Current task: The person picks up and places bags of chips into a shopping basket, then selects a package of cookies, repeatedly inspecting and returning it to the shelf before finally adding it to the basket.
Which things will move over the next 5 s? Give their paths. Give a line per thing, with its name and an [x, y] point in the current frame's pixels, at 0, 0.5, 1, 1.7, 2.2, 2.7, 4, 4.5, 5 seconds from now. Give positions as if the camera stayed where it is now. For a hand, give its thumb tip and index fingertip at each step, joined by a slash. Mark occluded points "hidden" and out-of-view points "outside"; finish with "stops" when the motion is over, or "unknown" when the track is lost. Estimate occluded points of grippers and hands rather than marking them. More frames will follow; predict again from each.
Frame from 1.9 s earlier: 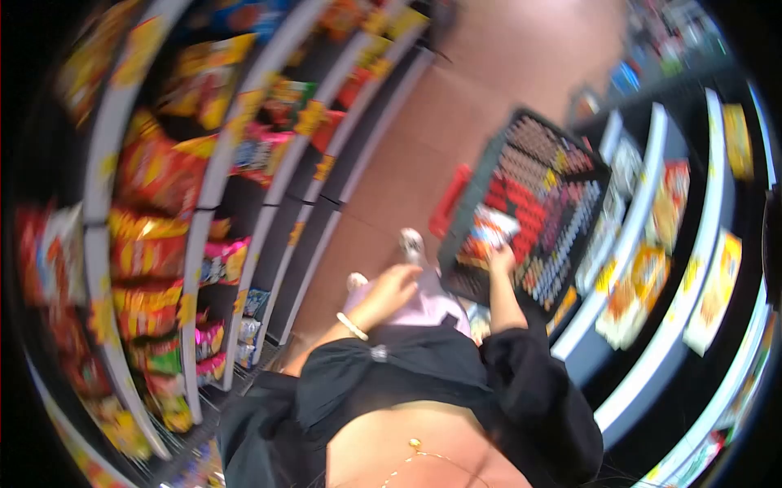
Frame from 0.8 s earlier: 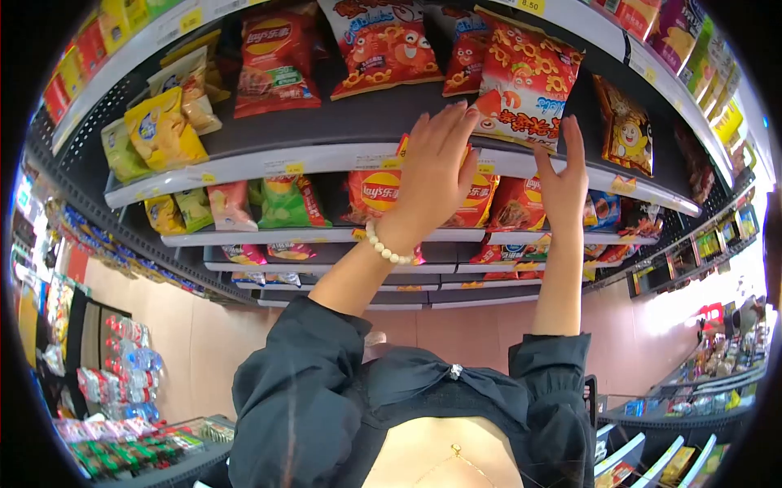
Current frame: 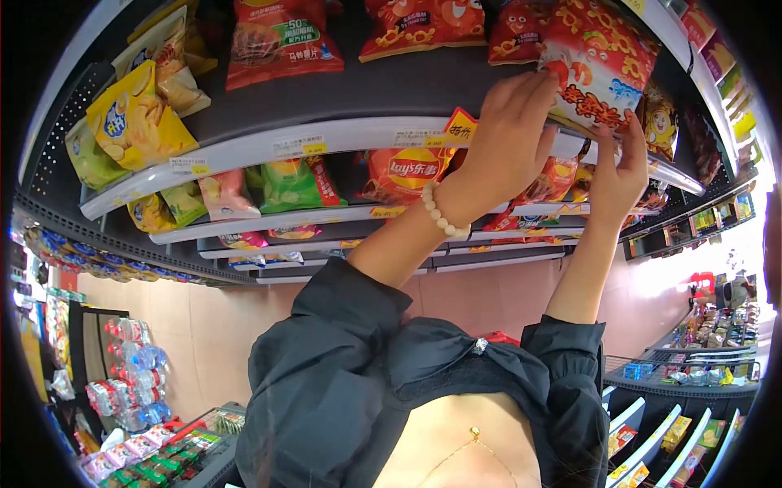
red and white Crablets snack bag: [598, 67] [581, 158] [566, 261] [610, 362] [571, 412] [534, 400] hidden hidden hidden
red and white Crablets snack bag: [422, 22] [422, 22] [422, 22] [422, 22] [422, 22] [422, 22] [422, 22] [422, 22] [425, 0]
left hand: [549, 131]/[558, 81] [508, 230]/[523, 190] [502, 296]/[523, 264] [565, 375]/[586, 358] [546, 414]/[559, 402] [512, 403]/[514, 397] [505, 321]/[509, 315] [457, 120]/[468, 80] [383, 58]/[384, 15]
right hand: [602, 126]/[621, 113] [574, 239]/[600, 225] [544, 323]/[568, 316] [586, 392]/[602, 387] [547, 426]/[554, 425] [511, 410]/[514, 412] [555, 316]/[564, 307] [550, 139]/[562, 98] [479, 40]/[487, 9]

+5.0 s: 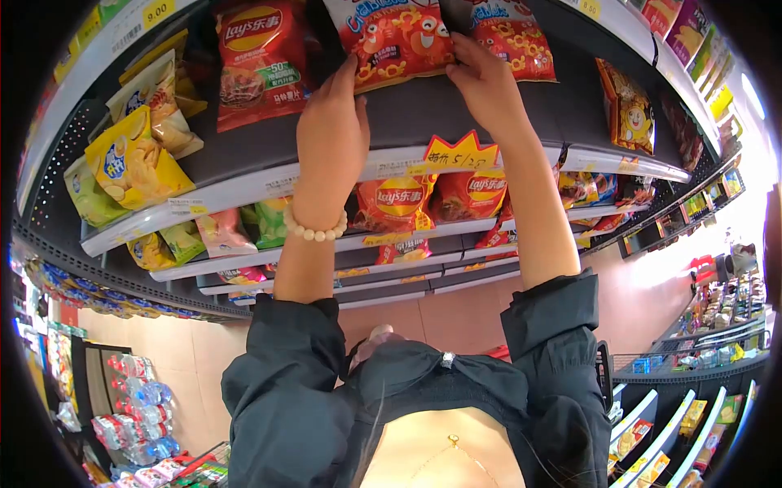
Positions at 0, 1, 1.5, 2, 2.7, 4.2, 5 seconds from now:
red and white Crablets snack bag: [393, 34] [501, 115] [605, 209] [635, 303] [570, 409] [535, 406] hidden
left hand: [359, 96]/[355, 55] [418, 195]/[427, 163] [531, 259]/[555, 245] [591, 312]/[609, 305] [549, 399]/[557, 395] [520, 401]/[522, 398] [534, 191]/[550, 173]
right hand: [447, 67]/[453, 35] [552, 224]/[584, 173] [605, 300]/[636, 274] [627, 349]/[641, 339] [560, 431]/[568, 426] [537, 412]/[543, 409] [591, 170]/[601, 145]

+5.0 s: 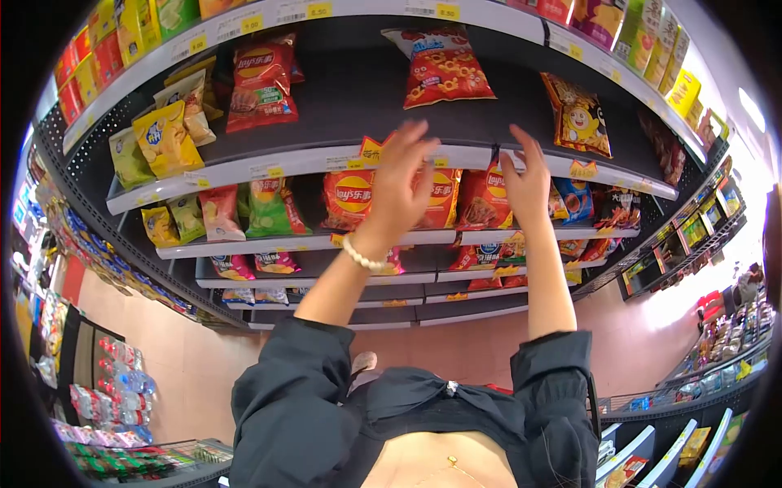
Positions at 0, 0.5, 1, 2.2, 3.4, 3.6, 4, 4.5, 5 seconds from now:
red and white Crablets snack bag: [442, 67] [441, 67] [442, 70] [507, 249] [513, 443] [514, 443] [516, 443] [539, 428] [542, 298]
left hand: [429, 163]/[436, 144] [389, 112]/[385, 87] [393, 112]/[381, 82] [461, 301]/[462, 255] [488, 439]/[496, 432] [489, 437]/[498, 432] [489, 438]/[497, 431] [509, 418]/[520, 412] [488, 317]/[500, 296]
right hand: [506, 154]/[513, 130] [469, 96]/[483, 79] [473, 100]/[474, 99] [521, 301]/[528, 290] [494, 464]/[495, 466] [493, 463]/[498, 464] [498, 459]/[503, 459] [522, 447]/[527, 444] [530, 336]/[545, 322]

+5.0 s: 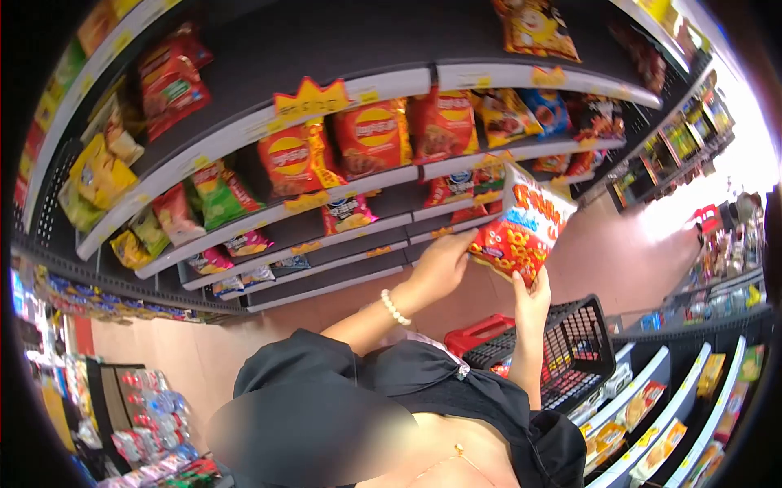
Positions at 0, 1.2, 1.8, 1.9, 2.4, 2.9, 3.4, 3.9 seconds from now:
red and white Crablets snack bag: hidden hidden hidden hidden [505, 354] [535, 368] [517, 375] [531, 380]
red and white Crablets snack bag: [523, 227] [282, 30] [279, 40] [275, 41] [258, 50] stops
left hand: [464, 257]/[473, 232] [228, 101]/[216, 81] [236, 109]/[209, 84] [245, 119]/[215, 93] [437, 247]/[451, 228] [487, 365]/[500, 365] [503, 389]/[510, 386] [504, 370]/[511, 365]
right hand: [517, 272]/[532, 253] [279, 71]/[294, 42] [285, 89]/[304, 43] [300, 96]/[313, 44] [454, 268]/[464, 248] [508, 366]/[519, 364] [497, 384]/[506, 383] [522, 395]/[527, 398]

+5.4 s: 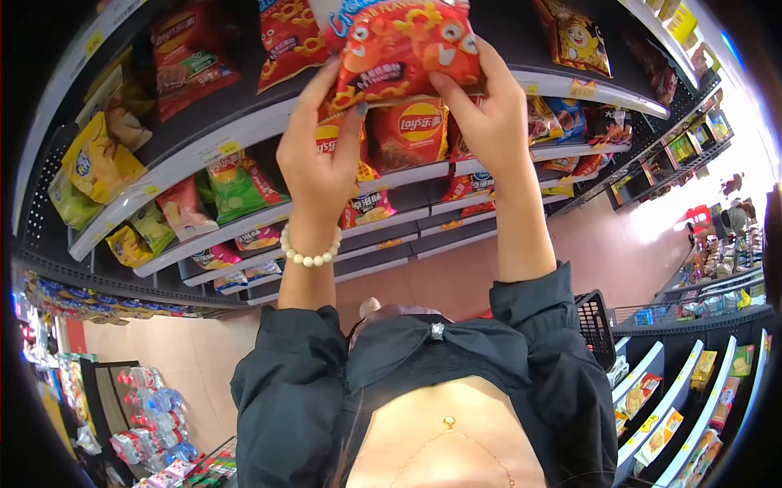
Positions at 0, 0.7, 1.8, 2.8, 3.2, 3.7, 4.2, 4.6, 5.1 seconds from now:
red and white Crablets snack bag: hidden hidden hidden [532, 383] [517, 386] [533, 380] [572, 352] [562, 305] [497, 200]
red and white Crablets snack bag: [401, 43] [312, 21] [339, 21] stops
left hand: [356, 105]/[334, 67] [291, 78]/[274, 50] [355, 138]/[326, 96] [532, 365]/[534, 362] [528, 366]/[529, 362] [536, 362]/[538, 357] [566, 312]/[560, 311] [543, 315]/[544, 283] [468, 271]/[452, 214]
right hand: [438, 75]/[455, 38] [357, 46]/[370, 13] [444, 118]/[450, 88] [525, 388]/[535, 390] [503, 388]/[504, 394] [522, 390]/[524, 390] [580, 378]/[590, 360] [592, 312]/[607, 297] [514, 270]/[540, 213]

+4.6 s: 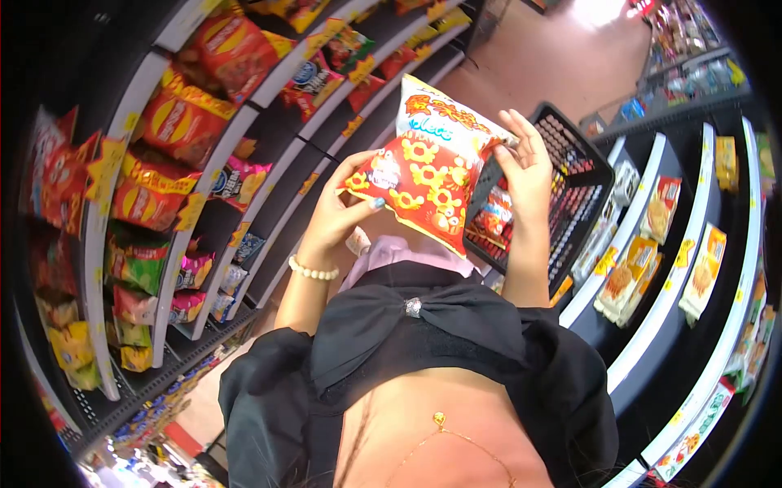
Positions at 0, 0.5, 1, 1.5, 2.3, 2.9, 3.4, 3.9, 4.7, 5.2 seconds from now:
red and white Crablets snack bag: [495, 215] [495, 215] [495, 215] [495, 215] [495, 215] [495, 215] [495, 215] [495, 215] [492, 212] [535, 187]
red and white Crablets snack bag: [428, 165] [202, 152] [61, 189] [43, 202] [52, 175] [59, 179] stops
left hand: [385, 202]/[378, 155] [229, 235]/[186, 200] [103, 247]/[63, 254] [73, 247]/[47, 258] [71, 223]/[55, 222] [94, 249]/[77, 256] [269, 189]/[270, 175] [393, 203]/[399, 191] [466, 218]/[469, 207] [485, 218]/[496, 188]
right hand: [495, 147]/[511, 114] [253, 205]/[254, 114] [96, 209]/[71, 147] [68, 209]/[46, 170] [75, 172]/[54, 142] [151, 121]/[135, 88] [450, 162]/[467, 143] [496, 241]/[516, 236] [495, 223]/[498, 229] [546, 215]/[548, 221]

